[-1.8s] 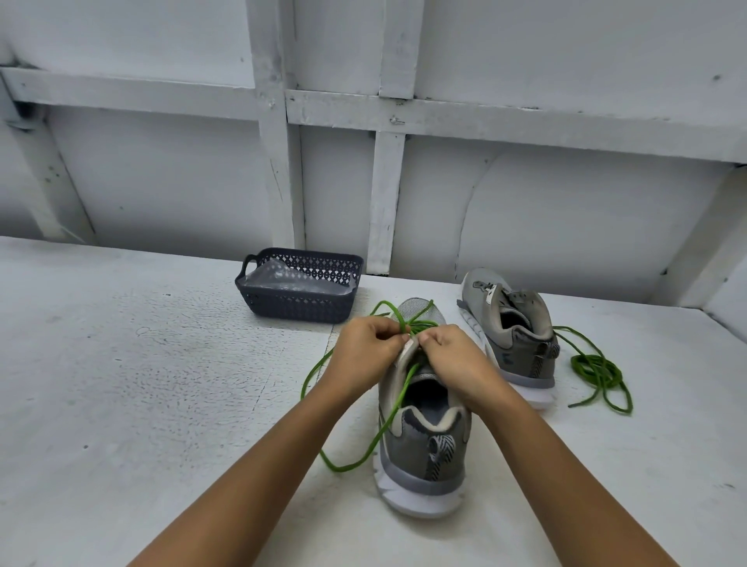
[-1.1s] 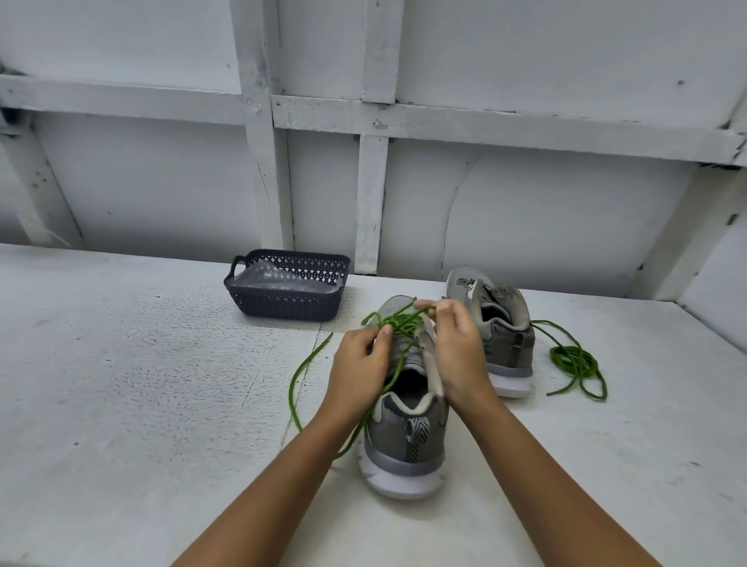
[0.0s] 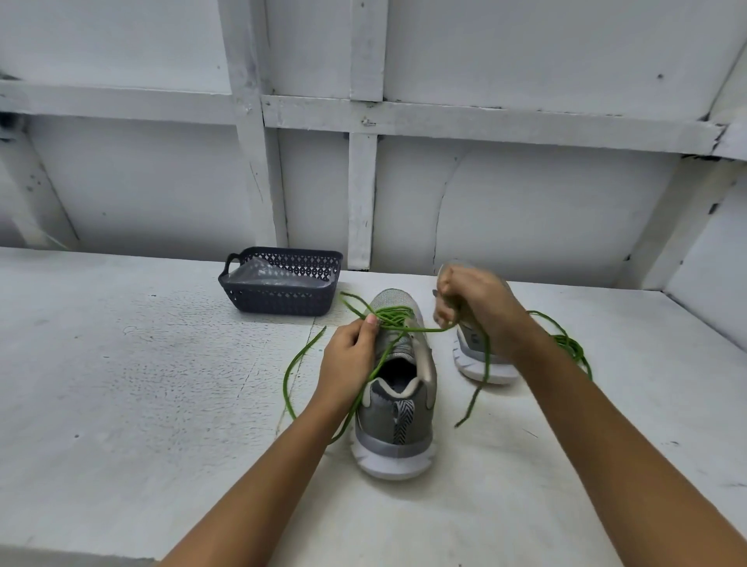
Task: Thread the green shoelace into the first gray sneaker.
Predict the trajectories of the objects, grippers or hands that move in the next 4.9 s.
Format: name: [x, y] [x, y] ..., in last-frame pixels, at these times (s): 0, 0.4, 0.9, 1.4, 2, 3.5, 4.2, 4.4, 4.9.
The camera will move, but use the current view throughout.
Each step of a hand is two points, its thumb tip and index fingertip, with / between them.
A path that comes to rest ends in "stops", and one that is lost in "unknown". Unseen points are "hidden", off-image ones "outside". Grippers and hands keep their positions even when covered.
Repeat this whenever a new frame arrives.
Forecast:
green shoelace: [404, 326] [380, 328] [400, 338] [413, 314] [396, 303] [406, 315] stops
left hand: [372, 311]/[371, 348] [372, 311]/[379, 351] [372, 313]/[384, 328] [393, 288]/[412, 302] [359, 223]/[374, 228] [416, 332]/[417, 334] [403, 331]/[406, 339] stops
right hand: [432, 287]/[441, 298] [376, 327]/[379, 324] [423, 336]/[425, 349] [425, 237]/[420, 234] [395, 297]/[379, 306] [419, 316]/[427, 321] [419, 323]/[422, 332] [423, 324]/[426, 333] [413, 319]/[410, 334]

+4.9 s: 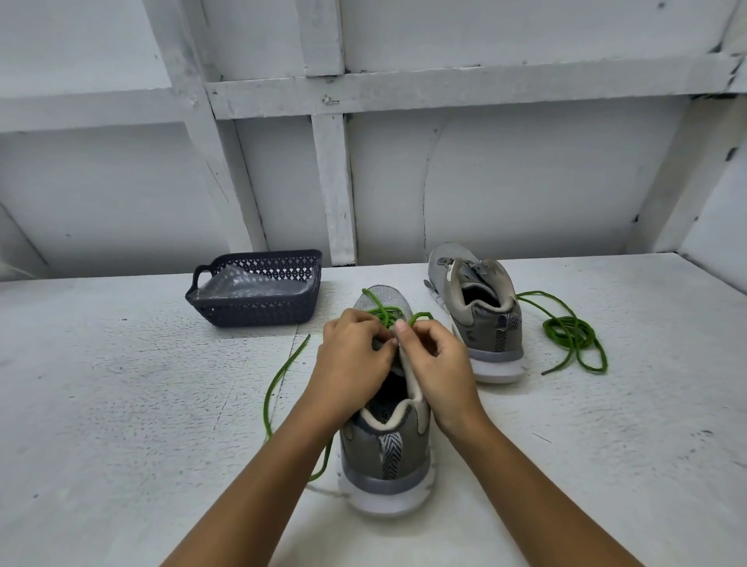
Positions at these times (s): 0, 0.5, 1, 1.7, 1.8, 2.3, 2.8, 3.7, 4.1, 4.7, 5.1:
green shoelace: [388, 317] [378, 323] [384, 317] [383, 320] [376, 321] [373, 327] [364, 327] [373, 332] [361, 342] [332, 306] [361, 317]
left hand: [392, 333]/[391, 339] [340, 301]/[349, 311] [361, 299]/[368, 310] [342, 299]/[353, 306] [312, 294]/[325, 299] [348, 307]/[352, 287] [298, 276]/[301, 282] [393, 355]/[372, 380] [358, 325]/[345, 369] [304, 212]/[340, 201] [329, 283]/[346, 300]
right hand: [396, 322]/[395, 339] [389, 331]/[386, 309] [395, 281]/[400, 285] [391, 330]/[403, 312] [392, 328]/[403, 312] [395, 328]/[400, 318] [398, 330]/[402, 317] [397, 330]/[403, 315] [395, 331]/[399, 315] [312, 302]/[309, 327] [359, 192]/[343, 217]

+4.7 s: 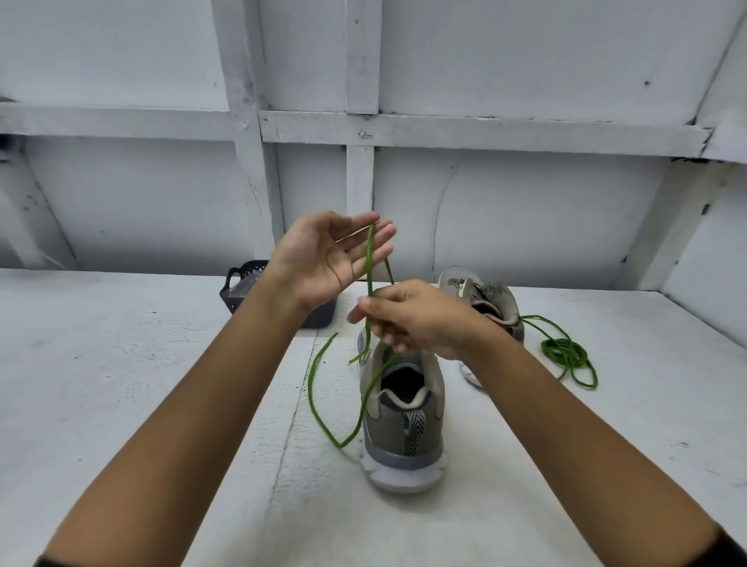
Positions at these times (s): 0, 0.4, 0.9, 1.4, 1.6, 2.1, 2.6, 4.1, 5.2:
green shoelace: [370, 304] [389, 318] [384, 324] [381, 327] [381, 324] [383, 322] [381, 323] [382, 330] [399, 339]
left hand: [354, 224]/[384, 218] [364, 286]/[379, 301] [336, 307]/[348, 298] [367, 324]/[365, 321] [375, 327]/[376, 325] [376, 329]/[376, 329] [382, 331]/[379, 340] [369, 332]/[378, 354] [375, 331]/[380, 353]
right hand: [354, 299]/[349, 321] [395, 212]/[381, 232] [379, 258]/[375, 269] [380, 331]/[397, 363] [389, 330]/[394, 350] [391, 323]/[398, 352] [389, 328]/[389, 348] [380, 340]/[380, 339] [421, 352]/[422, 365]

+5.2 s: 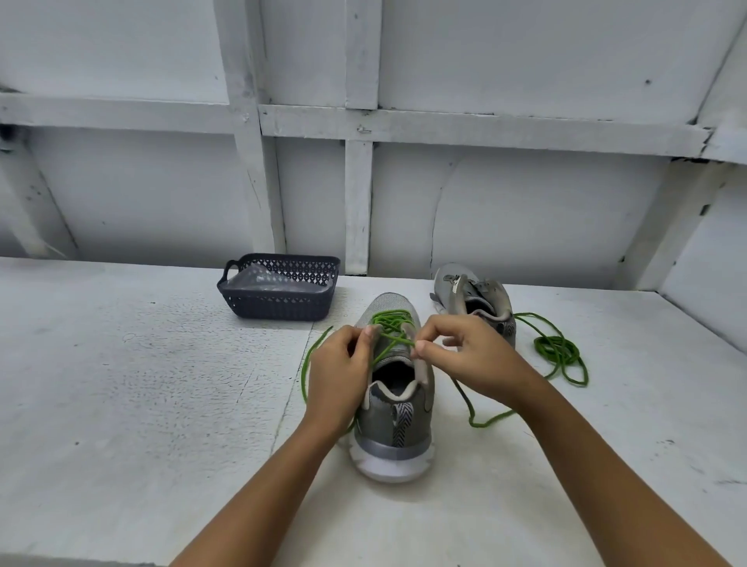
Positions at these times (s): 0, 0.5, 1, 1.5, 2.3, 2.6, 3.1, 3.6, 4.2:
green shoelace: [393, 332] [420, 309] [403, 313] [412, 317] [412, 321] [413, 319] [413, 321] [401, 322] [405, 323]
left hand: [370, 324]/[375, 345] [438, 318]/[439, 345] [385, 245]/[399, 258] [407, 289]/[399, 309] [414, 336]/[417, 342] [408, 335]/[421, 344] [415, 341]/[415, 343] [337, 283]/[345, 289] [413, 338]/[408, 327]
right hand: [414, 346]/[415, 358] [417, 248]/[418, 244] [405, 321]/[385, 328] [447, 301]/[440, 298] [429, 329]/[429, 324] [430, 329]/[433, 326] [421, 333]/[423, 346] [417, 338]/[422, 334] [420, 337]/[422, 335]

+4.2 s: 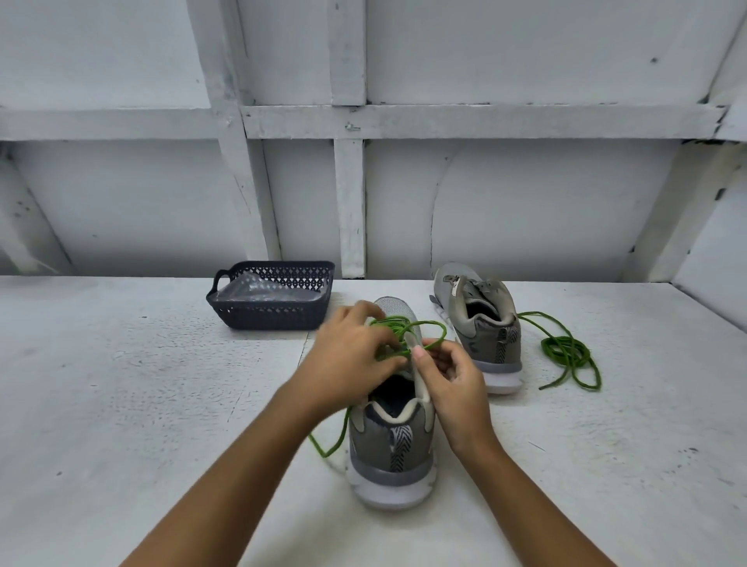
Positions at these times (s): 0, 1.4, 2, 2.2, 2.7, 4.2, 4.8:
green shoelace: [397, 333] [372, 341] [358, 319] [376, 326] [377, 327] [368, 332] [368, 335]
left hand: [406, 350]/[401, 337] [350, 349]/[363, 352] [350, 256]/[362, 252] [359, 278]/[376, 296] [345, 322]/[360, 308] [363, 343]/[371, 345] [369, 347]/[371, 355]
right hand: [414, 348]/[416, 345] [422, 315]/[421, 313] [356, 289]/[351, 315] [383, 239]/[372, 258] [372, 253]/[363, 258] [371, 339]/[372, 352] [382, 348]/[381, 352]

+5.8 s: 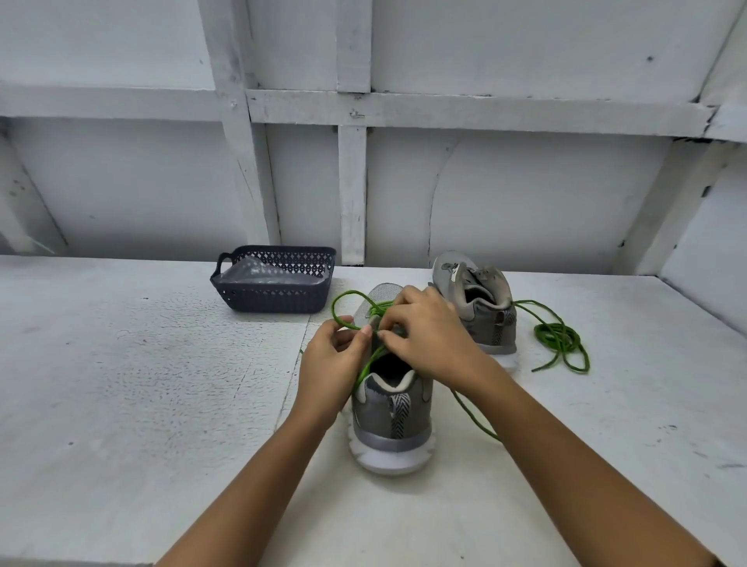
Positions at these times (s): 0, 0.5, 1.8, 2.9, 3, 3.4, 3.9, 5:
green shoelace: [375, 323] [389, 334] [388, 318] stops
left hand: [366, 323]/[355, 317] [368, 326]/[372, 323] [369, 313]/[373, 320] [363, 301]/[370, 314] [365, 312]/[373, 317] [372, 314]/[375, 321] [366, 308]/[371, 312] [369, 304]/[369, 308]
right hand: [376, 329]/[377, 330] [410, 342]/[419, 362] [408, 313]/[404, 318] [409, 300]/[406, 311] [405, 308]/[404, 321] [404, 307]/[399, 312] [406, 308]/[403, 319] [404, 303]/[401, 306]

